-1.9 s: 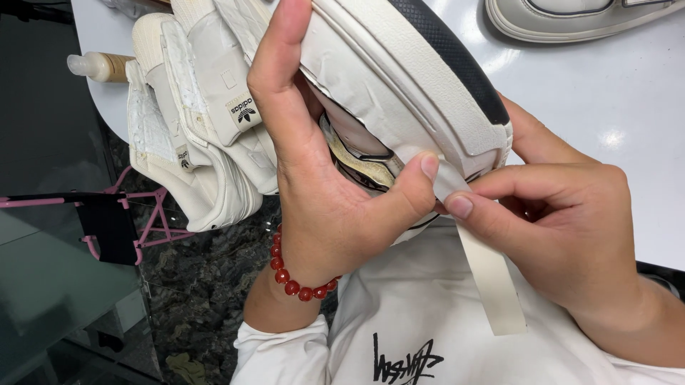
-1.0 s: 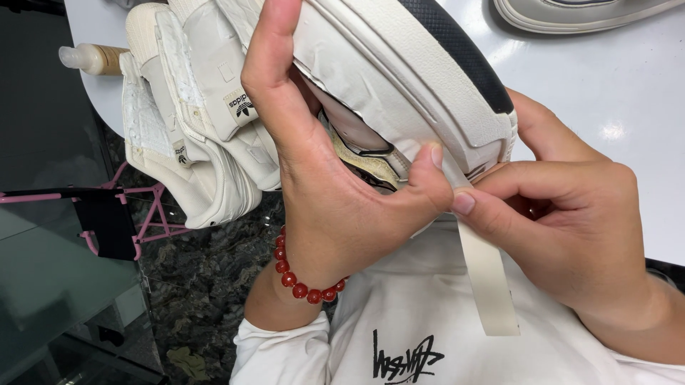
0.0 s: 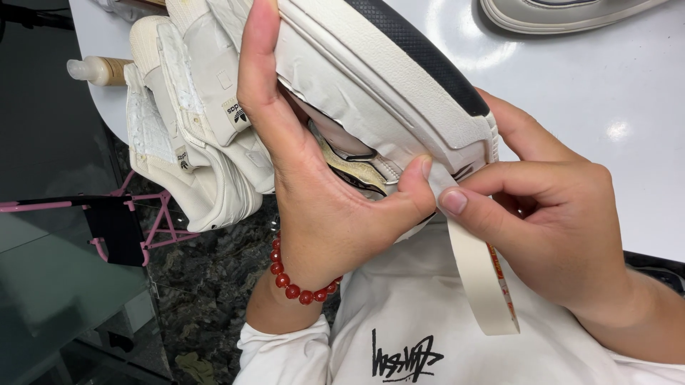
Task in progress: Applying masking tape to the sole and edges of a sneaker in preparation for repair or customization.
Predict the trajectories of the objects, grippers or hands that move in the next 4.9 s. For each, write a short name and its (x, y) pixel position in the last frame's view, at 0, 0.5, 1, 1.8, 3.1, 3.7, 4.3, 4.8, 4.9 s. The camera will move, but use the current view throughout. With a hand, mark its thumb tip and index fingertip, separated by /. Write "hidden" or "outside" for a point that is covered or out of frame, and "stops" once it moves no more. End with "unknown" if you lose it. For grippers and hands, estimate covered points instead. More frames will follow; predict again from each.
white sneaker with black sole and NY logo: (381, 94) (383, 92) (384, 95) (372, 97) (378, 100) (382, 102) (381, 107) stops
narrow masking tape roll with red-orange core label: (485, 278) (489, 281) (499, 289) (477, 287) (484, 269) (470, 274) (463, 281) (445, 274) (443, 272)
left hand: (417, 164)/(266, 52) (418, 161)/(266, 52) (414, 160)/(264, 61) (400, 161)/(251, 62) (407, 162)/(265, 60) (407, 163)/(262, 70) (414, 154)/(267, 41) (408, 151)/(272, 42) (399, 159)/(263, 48)
right hand: (448, 202)/(453, 199) (454, 192)/(454, 197) (447, 202)/(446, 208) (437, 215)/(427, 213) (456, 206)/(453, 203) (450, 198)/(450, 198) (456, 220)/(456, 216) (445, 219)/(451, 205) (449, 216)/(453, 204)

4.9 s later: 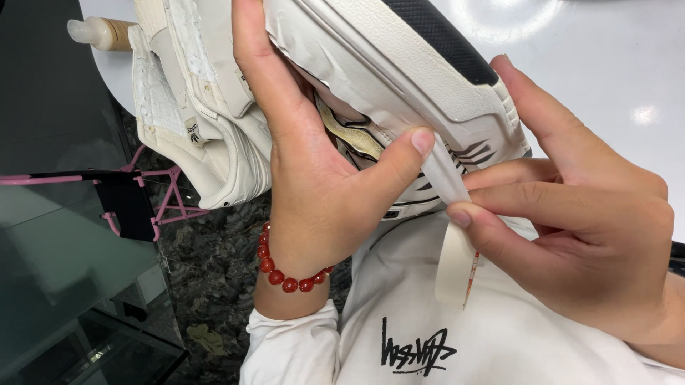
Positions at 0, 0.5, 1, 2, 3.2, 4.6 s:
white sneaker with black sole and NY logo: (391, 81) (392, 82) (403, 82) (411, 85) (415, 82) (354, 88)
narrow masking tape roll with red-orange core label: (457, 260) (443, 246) (431, 260) (512, 277) (475, 251) (495, 258)
left hand: (413, 137)/(265, 8) (416, 136)/(260, 20) (422, 133)/(260, 13) (431, 131)/(284, 14) (432, 133)/(281, 45) (361, 112)/(308, 79)
right hand: (464, 200)/(470, 187) (461, 188)/(470, 179) (449, 202)/(458, 200) (479, 195)/(460, 193) (477, 166)/(470, 160) (483, 310)/(506, 280)

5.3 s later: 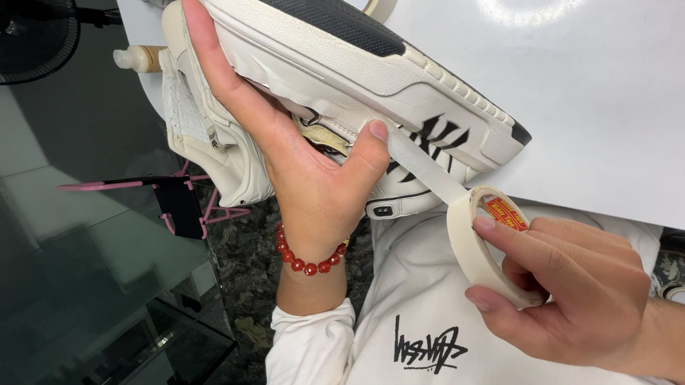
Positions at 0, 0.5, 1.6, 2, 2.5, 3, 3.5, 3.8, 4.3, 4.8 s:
white sneaker with black sole and NY logo: (364, 94) (373, 91) (369, 93) (382, 89) (381, 90) (383, 90) (382, 110) (382, 111) (371, 91) (372, 89)
narrow masking tape roll with red-orange core label: (498, 248) (492, 246) (488, 237) (489, 235) (491, 234) (488, 235) (490, 239) (490, 243) (486, 241) (490, 237)
left hand: (385, 107)/(283, 53) (396, 124)/(255, 54) (389, 124)/(249, 63) (402, 120)/(262, 57) (402, 127)/(261, 58) (389, 110)/(260, 56) (346, 91)/(248, 56) (309, 81)/(259, 43) (401, 117)/(233, 34) (396, 134)/(244, 54)
right hand: (472, 278)/(486, 217) (460, 280)/(474, 219) (460, 273)/(475, 220) (453, 274)/(474, 225) (458, 273)/(477, 227) (454, 273)/(474, 230) (460, 274)/(480, 229) (462, 272)/(483, 232) (465, 268)/(485, 227) (461, 272)/(449, 165)

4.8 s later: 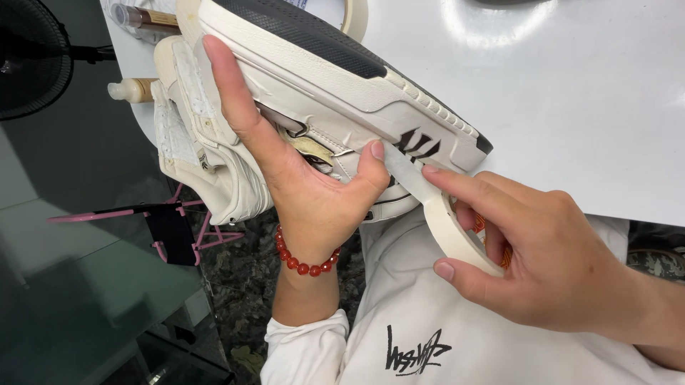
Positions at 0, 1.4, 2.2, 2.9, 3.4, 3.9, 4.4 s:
narrow masking tape roll with red-orange core label: (467, 235) (453, 249) (464, 253) (449, 234) (455, 233) (452, 231) (450, 226)
left hand: (374, 147)/(233, 87) (374, 146)/(241, 85) (369, 135)/(246, 84) (367, 140)/(246, 79) (375, 146)/(253, 85) stops
right hand: (444, 269)/(425, 172) (438, 294)/(439, 177) (452, 283)/(445, 208) (446, 273)/(404, 186) (449, 268)/(423, 181) (453, 264)/(425, 179) (452, 259)/(418, 169)

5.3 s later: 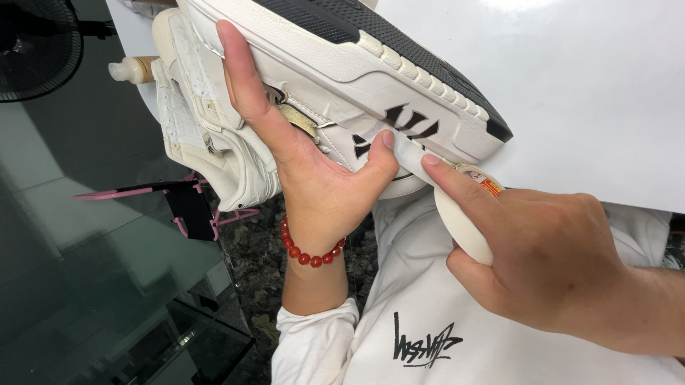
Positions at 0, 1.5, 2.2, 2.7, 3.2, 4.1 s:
narrow masking tape roll with red-orange core label: (473, 212) (495, 206) (500, 207) (483, 214) (485, 215) (497, 207)
left hand: (387, 133)/(247, 71) (404, 136)/(261, 79) (409, 135)/(258, 84) (419, 150)/(242, 74) (418, 147)/(255, 79) (419, 147)/(254, 83)
right hand: (460, 245)/(433, 158) (470, 228)/(447, 161) (467, 236)/(433, 174) (481, 242)/(433, 165) (475, 239)/(434, 165) (463, 235)/(435, 175)

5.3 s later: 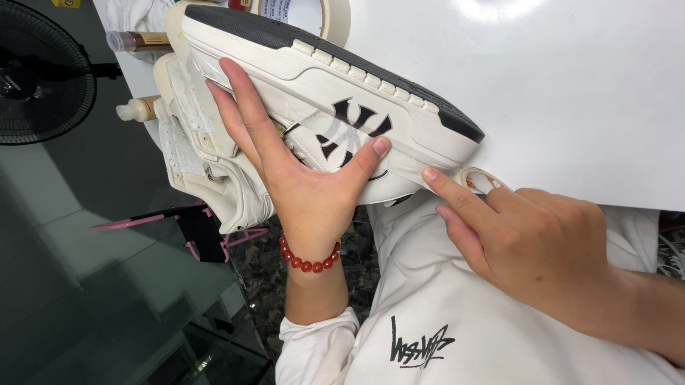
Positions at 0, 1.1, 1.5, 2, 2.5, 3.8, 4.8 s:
white sneaker with black sole and NY logo: (332, 109) (327, 114) (337, 112) (324, 111) (357, 144) (454, 180) (474, 191)
narrow masking tape roll with red-orange core label: (482, 192) (465, 215) (468, 213) (466, 213) (562, 191) (619, 174) (625, 139)
left hand: (386, 139)/(230, 77) (275, 88)/(170, 19) (220, 50)/(211, 6) (289, 80)/outside (223, 136)/(219, 52) (447, 195)/(474, 89) (461, 238)/(510, 133)
right hand: (443, 218)/(430, 181) (451, 221)/(433, 184) (450, 220)/(441, 182) (448, 218)/(433, 179) (517, 219)/(506, 194) (561, 174)/(586, 156) (542, 213)/(553, 195)

